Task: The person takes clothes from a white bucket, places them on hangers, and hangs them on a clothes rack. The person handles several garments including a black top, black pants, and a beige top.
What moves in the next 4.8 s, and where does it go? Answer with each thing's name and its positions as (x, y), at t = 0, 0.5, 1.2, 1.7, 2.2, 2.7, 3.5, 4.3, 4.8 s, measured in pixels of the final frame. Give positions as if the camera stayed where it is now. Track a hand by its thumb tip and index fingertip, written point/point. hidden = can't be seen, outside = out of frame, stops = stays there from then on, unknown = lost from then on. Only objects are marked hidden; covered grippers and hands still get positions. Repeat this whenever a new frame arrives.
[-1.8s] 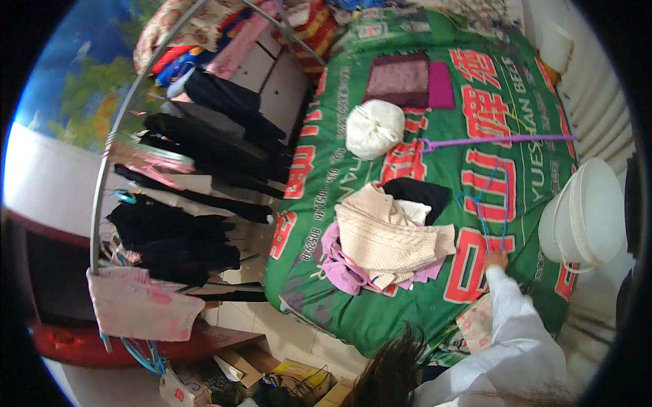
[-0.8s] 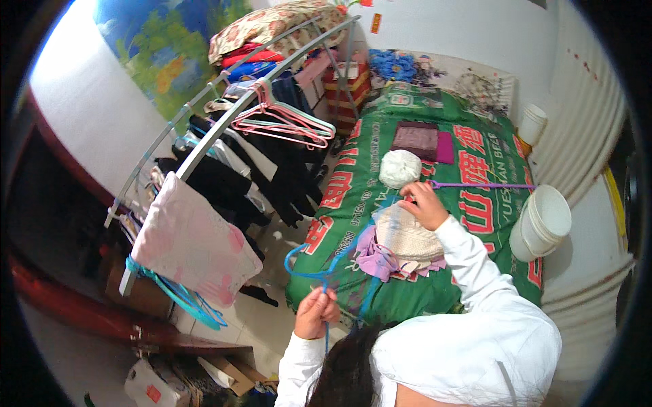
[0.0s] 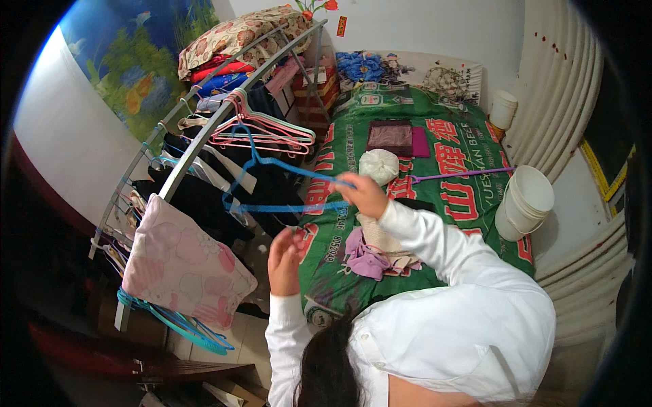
blue plastic hanger: (273, 185) (259, 147) (247, 160) stops
beige knit sweater: (381, 237) (381, 237) (386, 234) (392, 234) (381, 282) (297, 380) outside outside outside
blue plastic hanger: hidden hidden hidden hidden hidden hidden (188, 295) (186, 325) (181, 317)
bunch of teal hangers: (181, 326) (181, 326) (181, 326) (181, 326) (181, 326) (181, 326) (181, 326) (163, 331) (168, 331)
left hand: (291, 247)/(288, 234) (300, 360)/(298, 354) (308, 353)/(309, 352) (328, 343)/(330, 342) (348, 312)/(349, 294) outside/(272, 387) outside outside outside
right hand: (335, 187)/(332, 192) (285, 138)/(286, 141) (393, 240)/(399, 228) (364, 264)/(360, 251) (381, 317)/(369, 322) (304, 293)/(308, 301) (187, 292)/(192, 289) (174, 318)/(167, 315) (174, 309)/(167, 305)

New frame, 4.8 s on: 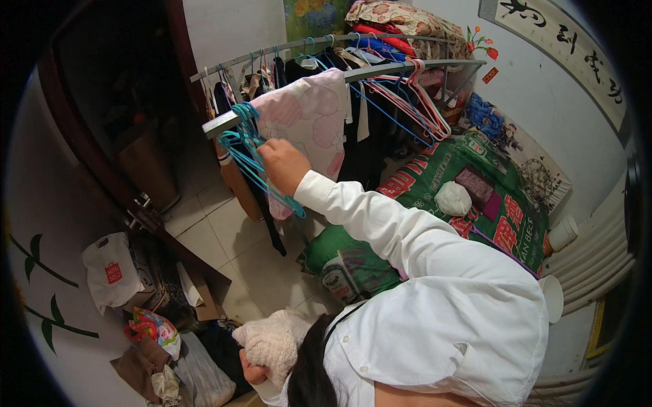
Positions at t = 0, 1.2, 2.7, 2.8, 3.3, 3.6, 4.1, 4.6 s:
beige knit sweater: (273, 341) (291, 317) (420, 273) (421, 273) (440, 254) (420, 246) (411, 238) (438, 236)
blue plastic hanger: (267, 173) (335, 199) (423, 241) (424, 236) (459, 178) (443, 197) (441, 163) (461, 172)
bunch of teal hangers: (253, 171) (302, 178) stops
left hand: (267, 354)/(270, 338) (269, 330)/(275, 314) (388, 267)/(393, 246) (390, 267)/(398, 245) (403, 247)/(405, 234) (407, 235)/(404, 223) (367, 234)/(369, 224) (305, 244)/(309, 243)
right hand: (268, 161)/(264, 154) (329, 209)/(327, 202) (438, 245)/(426, 234) (440, 244)/(428, 233) (461, 222)/(460, 215) (432, 244)/(436, 224) (435, 195)/(446, 188) (462, 189)/(469, 185)

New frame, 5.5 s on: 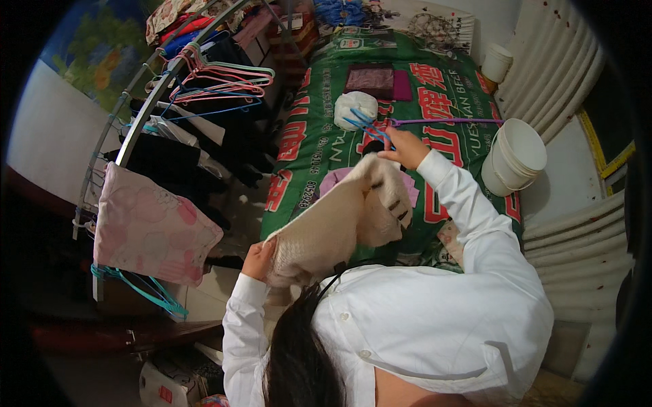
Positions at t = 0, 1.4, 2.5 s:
beige knit sweater: (336, 224) (269, 245) (281, 261)
blue plastic hanger: (375, 132) (346, 210) (300, 246)
left hand: (270, 243)/(276, 244) (229, 238)/(230, 215) (243, 267)/(243, 259)
right hand: (381, 157)/(389, 142) (381, 198)/(362, 185) (312, 233)/(298, 221)

